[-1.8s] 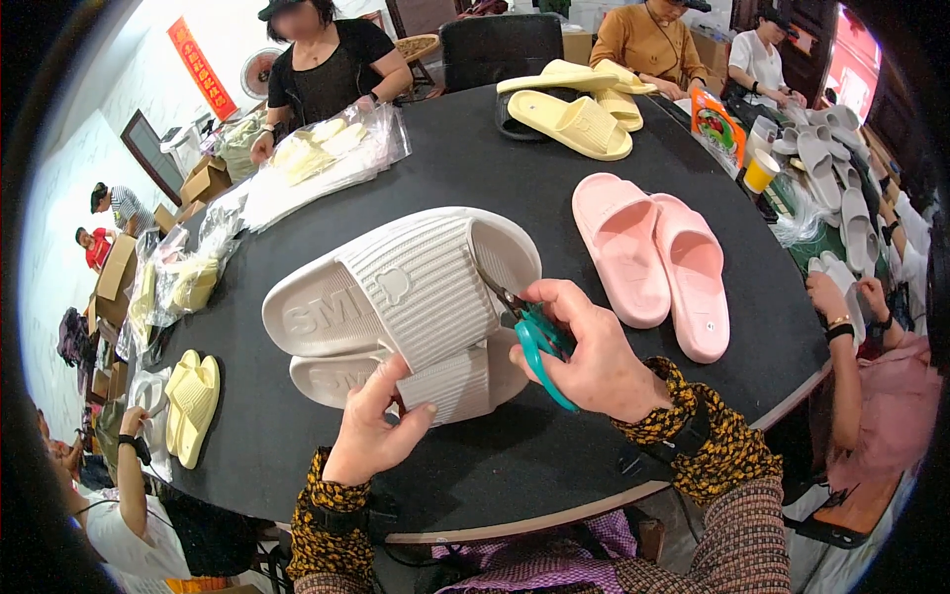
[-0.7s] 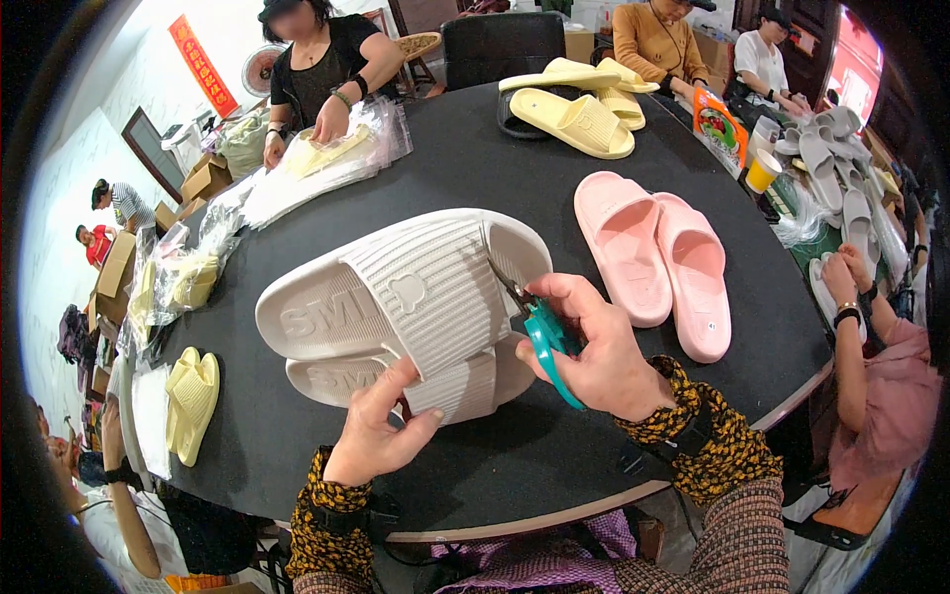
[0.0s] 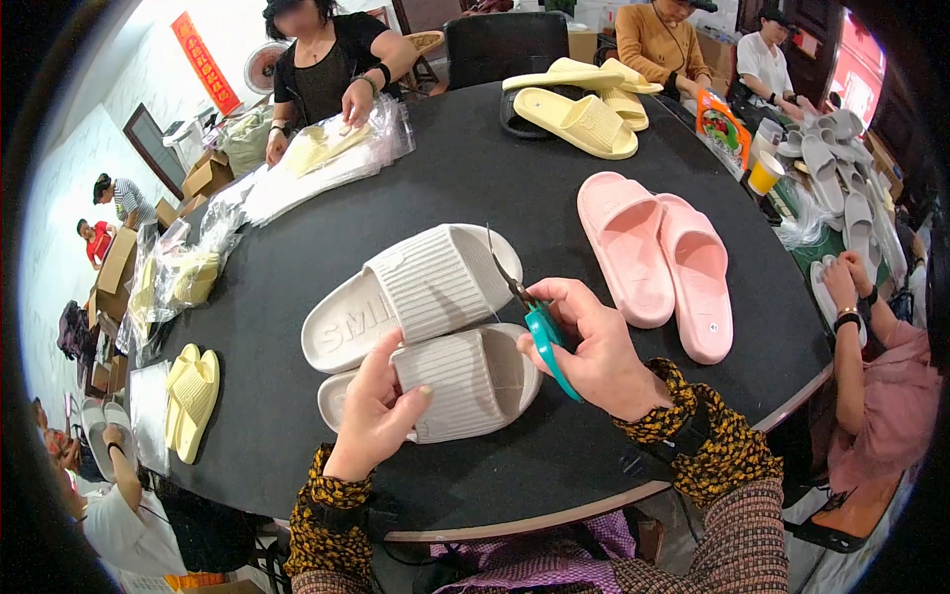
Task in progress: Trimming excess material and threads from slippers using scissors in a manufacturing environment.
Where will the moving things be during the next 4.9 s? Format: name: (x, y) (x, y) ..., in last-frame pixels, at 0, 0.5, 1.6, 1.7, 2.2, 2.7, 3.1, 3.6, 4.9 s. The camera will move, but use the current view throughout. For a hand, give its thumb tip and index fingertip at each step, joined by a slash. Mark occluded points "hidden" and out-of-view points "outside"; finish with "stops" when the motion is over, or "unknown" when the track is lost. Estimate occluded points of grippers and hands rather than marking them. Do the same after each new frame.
teal-handled scissors: (536, 319) (531, 325) (532, 325) (529, 327) (474, 482) (486, 409) (508, 354) (516, 350) (563, 308)
pair of light gray slippers: (423, 330) (442, 351) (447, 344) (448, 344) (456, 344) (460, 317) (495, 301) (547, 297) (606, 246)
left hand: (423, 389)/(404, 326) (406, 371)/(398, 326) (358, 340)/(354, 322) (352, 339)/(348, 322) (355, 339)/(354, 322) (359, 339)/(357, 322) (410, 352)/(406, 324) (511, 431)/(507, 381) (563, 301)/(567, 302)
right hand: (523, 342)/(531, 294) (520, 346)/(527, 299) (523, 344)/(531, 300) (522, 349)/(528, 304) (469, 500)/(446, 450) (476, 433)/(469, 398) (500, 378)/(497, 328) (506, 372)/(499, 322) (552, 322)/(552, 265)

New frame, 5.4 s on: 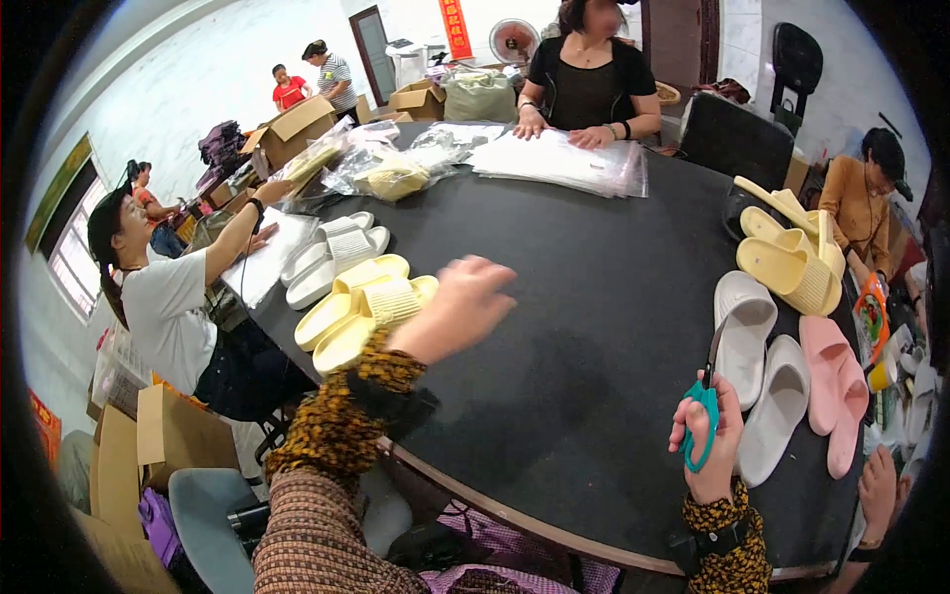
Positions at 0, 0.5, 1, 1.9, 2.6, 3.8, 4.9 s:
teal-handled scissors: (702, 401) (687, 406) (664, 404) (659, 404) (637, 417) (651, 404) (681, 390)
pair of yellow slippers: (364, 309) (372, 313) (524, 324) (619, 311) (620, 302) (624, 310) (635, 329)
left hand: (504, 301)/(506, 275) (357, 303)/(354, 304) (492, 314)/(493, 306) (592, 318)/(594, 282) (582, 342)/(582, 275) (584, 356)/(591, 293) (587, 394)/(612, 330)
right hand: (693, 399)/(701, 373) (675, 406)/(684, 382) (653, 415)/(658, 387) (643, 413)/(663, 379) (629, 435)/(649, 402) (641, 422)/(660, 393) (671, 403)/(692, 374)

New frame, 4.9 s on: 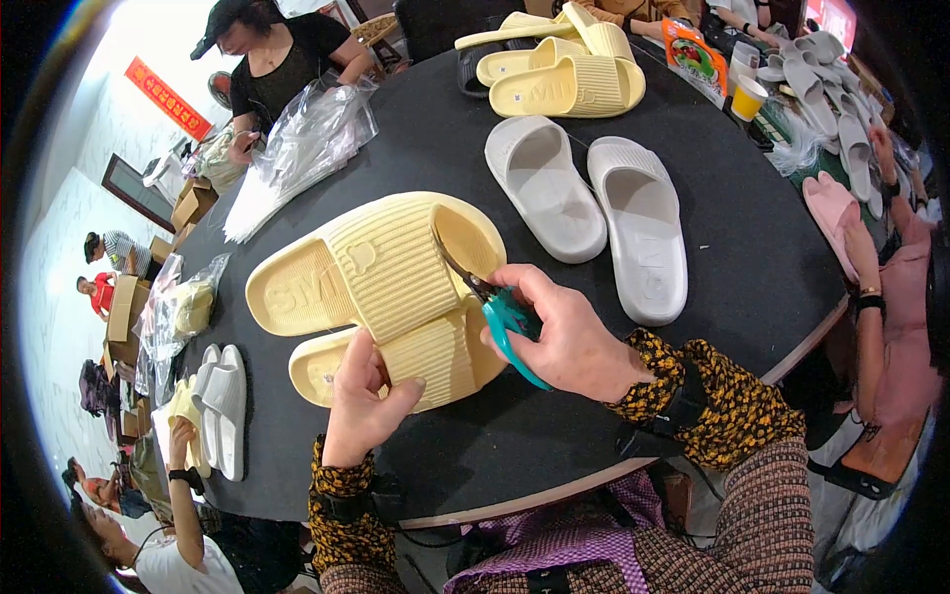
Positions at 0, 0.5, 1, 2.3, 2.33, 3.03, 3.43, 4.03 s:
teal-handled scissors: (496, 307) (498, 305) (500, 304) (711, 263) (709, 258) (515, 315) (523, 276) (599, 196)
pair of yellow slippers: (393, 297) (393, 298) (396, 295) (618, 172) (619, 165) (668, 177) stops
pair of light gray slippers: (221, 408) (221, 408) (221, 408) (221, 408) (221, 408) (244, 406) (260, 383) (453, 240)
left hand: (417, 380)/(390, 305) (417, 381)/(394, 311) (418, 382)/(396, 310) (626, 185)/(608, 135) (616, 196)/(605, 151) (244, 421)/(231, 411) (253, 375)/(256, 368) (445, 213)/(447, 215)
right hand: (494, 330)/(497, 281) (489, 331)/(495, 284) (489, 330)/(495, 280) (732, 276)/(698, 185) (725, 276)/(691, 188) (508, 340)/(497, 303) (505, 287)/(505, 265) (591, 189)/(590, 165)

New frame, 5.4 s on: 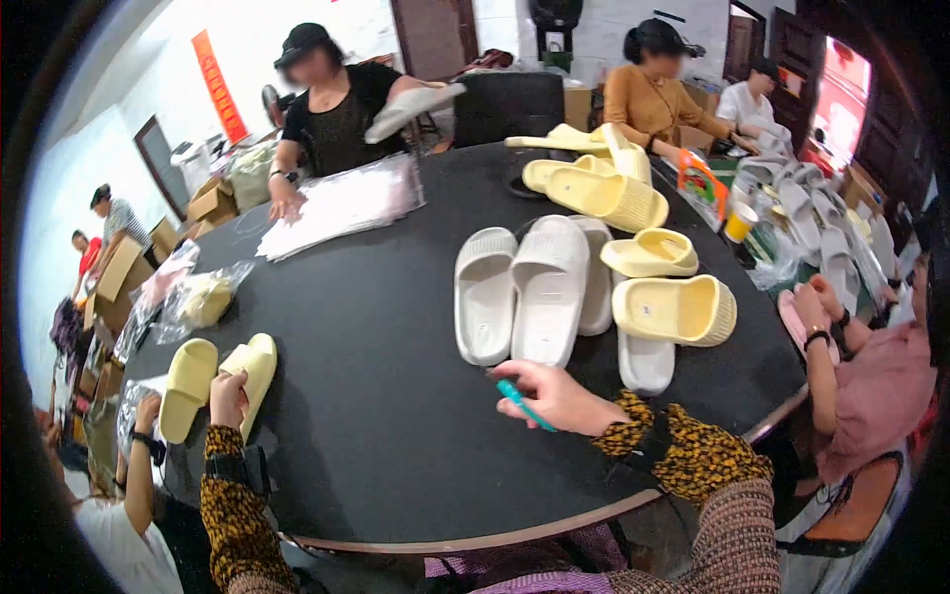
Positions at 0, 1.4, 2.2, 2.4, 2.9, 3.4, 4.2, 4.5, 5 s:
teal-handled scissors: (512, 394) (508, 283) (493, 355) (496, 370) (490, 400) (485, 427) (492, 435) (497, 428) (484, 424)
pair of yellow slippers: (217, 383) (341, 391) (343, 404) (404, 436) (440, 446) stops
left hand: (242, 373)/(243, 374) (290, 395)/(287, 381) (329, 362)/(322, 376) (346, 337)/(346, 360) (378, 388)/(377, 394) (395, 381)/(393, 385) (374, 377)/(372, 383) (369, 376)/(369, 389) (380, 371)/(380, 383)
right hand: (500, 407)/(495, 373) (495, 294)/(511, 271) (487, 383)/(478, 344) (488, 400)/(476, 355) (491, 421)/(480, 373) (515, 441)/(493, 398) (512, 446)/(498, 415) (518, 442)/(501, 406) (508, 440)/(491, 401)

